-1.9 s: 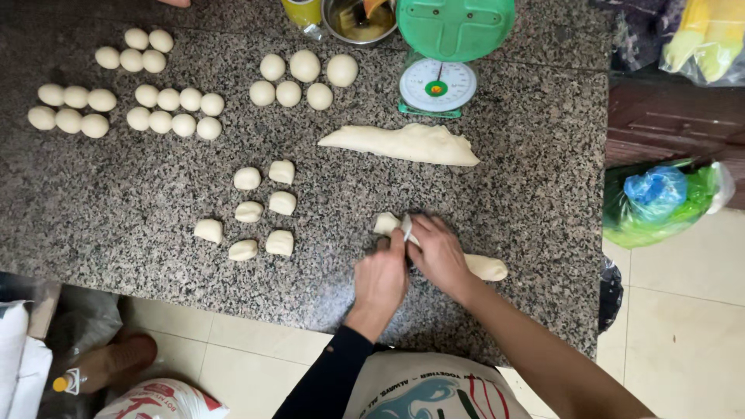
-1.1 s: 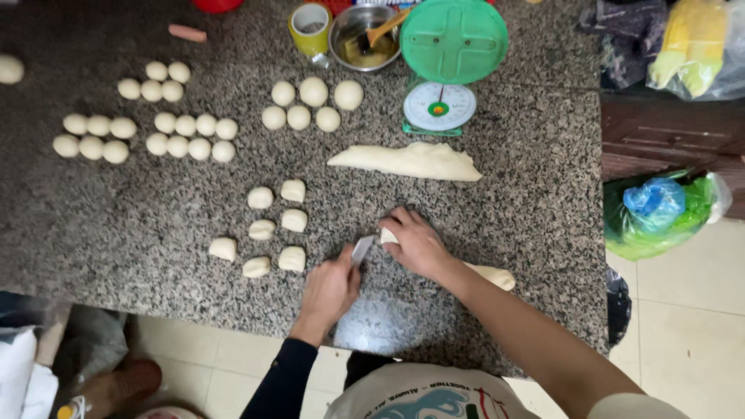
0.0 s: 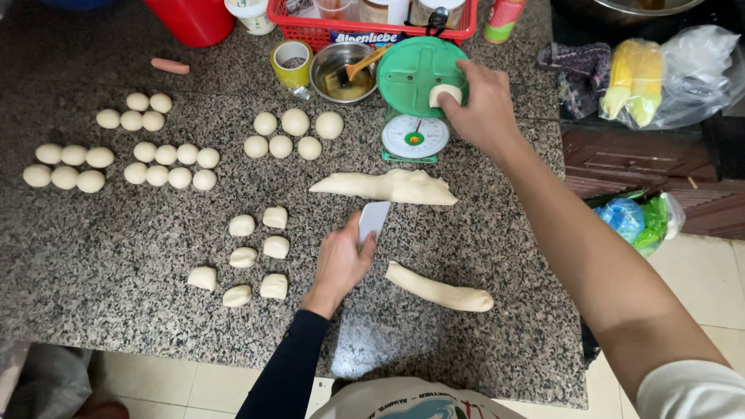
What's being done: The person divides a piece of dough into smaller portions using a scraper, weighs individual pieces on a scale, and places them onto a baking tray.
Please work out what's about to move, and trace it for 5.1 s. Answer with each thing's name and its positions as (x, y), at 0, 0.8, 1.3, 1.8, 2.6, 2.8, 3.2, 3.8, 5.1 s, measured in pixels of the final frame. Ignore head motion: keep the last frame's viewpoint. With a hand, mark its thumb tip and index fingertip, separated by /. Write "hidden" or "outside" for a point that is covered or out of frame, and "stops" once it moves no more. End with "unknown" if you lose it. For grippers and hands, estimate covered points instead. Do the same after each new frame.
white plastic dough scraper: (372, 220) (403, 268) (331, 282) (313, 290) (411, 302) (426, 308) (347, 260) (336, 250) (327, 236)
rolled dough log: (440, 293) (440, 293) (440, 293) (443, 293) (447, 292) (457, 294) (390, 276) (365, 264) (394, 277)
small dough piece: (445, 95) (425, 224) (376, 256) (198, 207) (211, 243) stops
left hand: (372, 234)/(365, 216) (380, 275)/(392, 264) (314, 295)/(320, 288) (292, 305)/(301, 296) (416, 316)/(427, 287) (426, 322)/(432, 299) (344, 270)/(340, 247) (329, 271)/(329, 256) (324, 255)/(317, 241)
right hand: (445, 101)/(461, 64) (422, 222)/(419, 217) (376, 261)/(374, 247) (162, 224)/(167, 199) (456, 313)/(471, 277) (450, 308)/(457, 276) (394, 298)/(401, 259) (363, 272)/(366, 256) (390, 177)/(398, 146)

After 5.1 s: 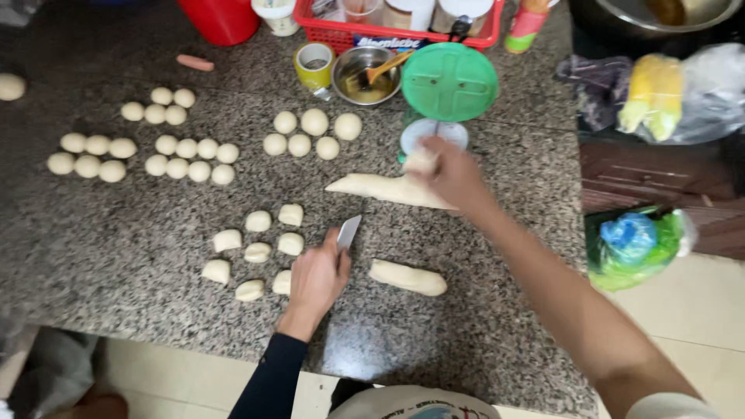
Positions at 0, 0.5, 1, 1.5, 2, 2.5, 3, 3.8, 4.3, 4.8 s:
white plastic dough scraper: (348, 233) (381, 214) (390, 231) (449, 275) (446, 271) (335, 285) (347, 266) (397, 258) (359, 281) (370, 234)
rolled dough log: (409, 278) (409, 278) (409, 278) (409, 278) (409, 278) (409, 278) (389, 271) (405, 277) (408, 277) (411, 277)
small dough piece: (420, 162) (472, 101) (474, 102) (473, 268) (451, 295) (372, 181) (319, 220) stops
small dough piece: hidden hidden hidden hidden hidden hidden hidden (378, 261) (376, 257) (455, 100)
left hand: (344, 251)/(337, 237) (372, 232)/(368, 217) (387, 249)/(376, 225) (448, 293)/(441, 278) (449, 288)/(435, 263) (340, 285)/(322, 266) (349, 284)/(339, 270) (396, 277)/(390, 257) (349, 305)/(347, 285) (369, 251)/(360, 231)
right hand: (413, 177)/(422, 147) (467, 115)/(477, 77) (473, 115)/(486, 89) (478, 268)/(473, 256) (456, 305)/(455, 284) (385, 191)/(383, 171) (386, 281)/(389, 251) (403, 279)/(396, 258) (375, 273)/(373, 245) (447, 114)/(452, 78)

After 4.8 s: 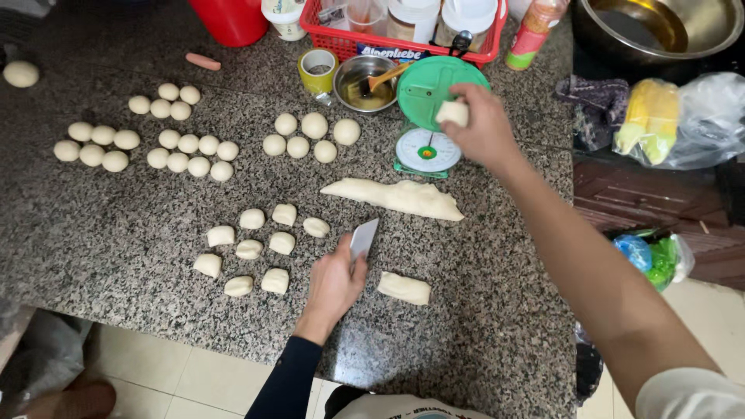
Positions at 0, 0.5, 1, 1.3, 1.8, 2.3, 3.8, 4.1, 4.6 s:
white plastic dough scraper: (363, 239) (370, 231) (386, 261) (391, 269) (322, 295) (314, 285) (384, 278) (386, 270) (338, 282)
rolled dough log: (404, 289) (404, 289) (404, 289) (404, 289) (404, 289) (404, 289) (390, 289) stops
small dough piece: (453, 113) (453, 111) (432, 144) (407, 210) (370, 265) (277, 172) (312, 249) stops
left hand: (361, 255)/(353, 235) (367, 245)/(356, 222) (366, 276)/(374, 262) (367, 277)/(383, 265) (303, 309)/(309, 297) (291, 306)/(300, 289) (373, 305)/(373, 289) (384, 295)/(379, 274) (331, 304)/(329, 282)
right hand: (445, 126)/(451, 91) (455, 120)/(466, 80) (425, 155)/(431, 143) (405, 206)/(400, 209) (368, 270)/(373, 252) (282, 174)/(279, 157) (387, 294)/(385, 280) (385, 295)/(384, 274) (358, 283)/(362, 260)

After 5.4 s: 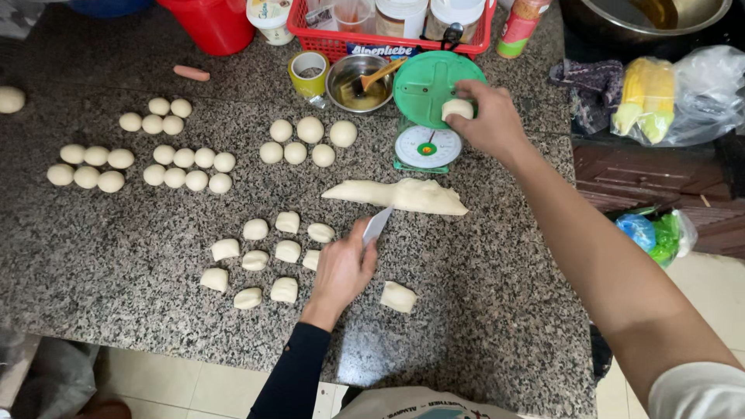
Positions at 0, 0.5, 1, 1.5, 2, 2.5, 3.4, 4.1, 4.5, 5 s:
white plastic dough scraper: (377, 226) (369, 242) (360, 315) (378, 287) (410, 285) (406, 286) (392, 236) (374, 252) (335, 282) (309, 318)
rolled dough log: (398, 298) (398, 298) (398, 298) (395, 291) (414, 293) (410, 291) stops
small dough piece: (456, 111) (458, 107) (338, 235) (333, 290) stops
small dough piece: hidden hidden hidden hidden (393, 282) (393, 282) (470, 103) (459, 110) (278, 129) (210, 321)
left hand: (368, 243)/(368, 218) (367, 255)/(361, 235) (362, 331)/(350, 315) (377, 312)/(370, 294) (410, 313)/(402, 294) (401, 311)/(397, 281) (394, 248)/(383, 226) (379, 261)/(368, 242) (338, 296)/(324, 277) (313, 327)/(295, 305)
right hand: (450, 122)/(459, 84) (451, 123)/(464, 98) (344, 254)/(342, 226) (401, 315)/(407, 278) (417, 302)/(413, 283) (415, 304)/(412, 279) (469, 118)/(478, 72) (452, 123)/(469, 101) (271, 154)/(280, 128) (336, 271)/(330, 258)

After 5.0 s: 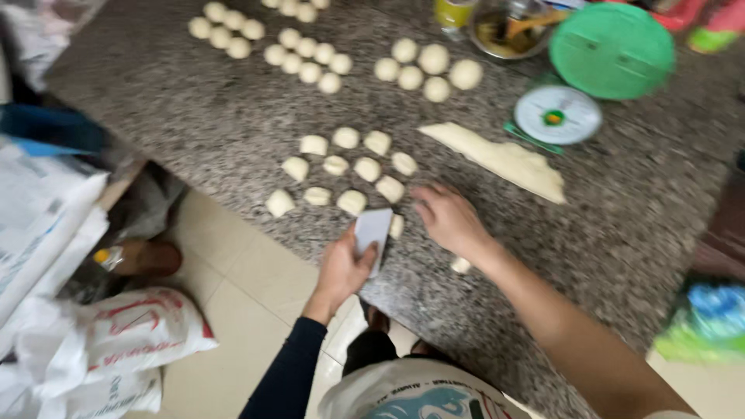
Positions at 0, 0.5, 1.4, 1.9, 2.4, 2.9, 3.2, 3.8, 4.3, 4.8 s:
white plastic dough scraper: (372, 237) (418, 197) (568, 150) (582, 171) (580, 183) (548, 147) (528, 148) (535, 151) (489, 134) (497, 142)
rolled dough log: (461, 264) (458, 248) (451, 206) stops
long flat dough strip: (498, 158) (498, 158) (550, 176) (569, 176) (576, 173) (536, 142) (539, 133) (526, 131) (518, 111) (515, 120)
left hand: (374, 246)/(364, 220) (419, 202)/(408, 181) (547, 150)/(563, 142) (558, 166)/(581, 164) (559, 178)/(580, 176) (537, 134)/(549, 137) (508, 137)/(528, 141) (531, 154)/(537, 153) (477, 124)/(489, 128) (497, 143)/(494, 137)
right hand: (416, 205)/(414, 192) (456, 249)/(461, 240) (531, 185)/(570, 198) (541, 188)/(570, 186) (535, 189)/(573, 184) (516, 173)/(546, 180) (508, 155)/(539, 164) (498, 169)/(527, 175) (470, 152)/(498, 143) (467, 189)/(492, 157)

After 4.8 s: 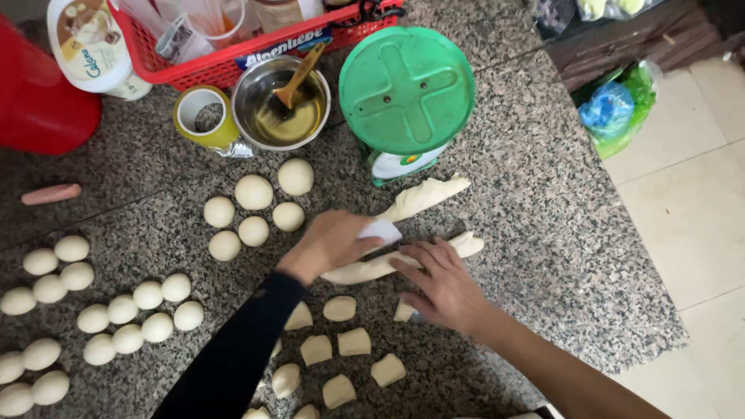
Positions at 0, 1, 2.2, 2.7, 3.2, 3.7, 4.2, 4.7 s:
white plastic dough scraper: (380, 235) (449, 294) (460, 319) (464, 277) (432, 349) (427, 327) (406, 328) (380, 352)
long flat dough strip: (396, 262) (587, 359) (621, 357) (622, 340) (628, 414) stops
small tapered dough piece: hidden hidden hidden (438, 307) (441, 310) (449, 134) (439, 128) (444, 152)
left hand: (382, 240)/(371, 230) (470, 293)/(454, 281) (462, 346)/(448, 325) (469, 303)/(456, 282) (444, 379)/(419, 358) (436, 348)/(411, 329) (413, 348)/(388, 328) (395, 363)/(360, 350)
right hand: (403, 301)/(392, 259) (558, 306)/(545, 256) (474, 315)/(466, 297) (471, 312)/(463, 291) (442, 330)/(426, 316) (453, 147)/(435, 102) (445, 126)/(435, 74) (447, 171)/(450, 139)

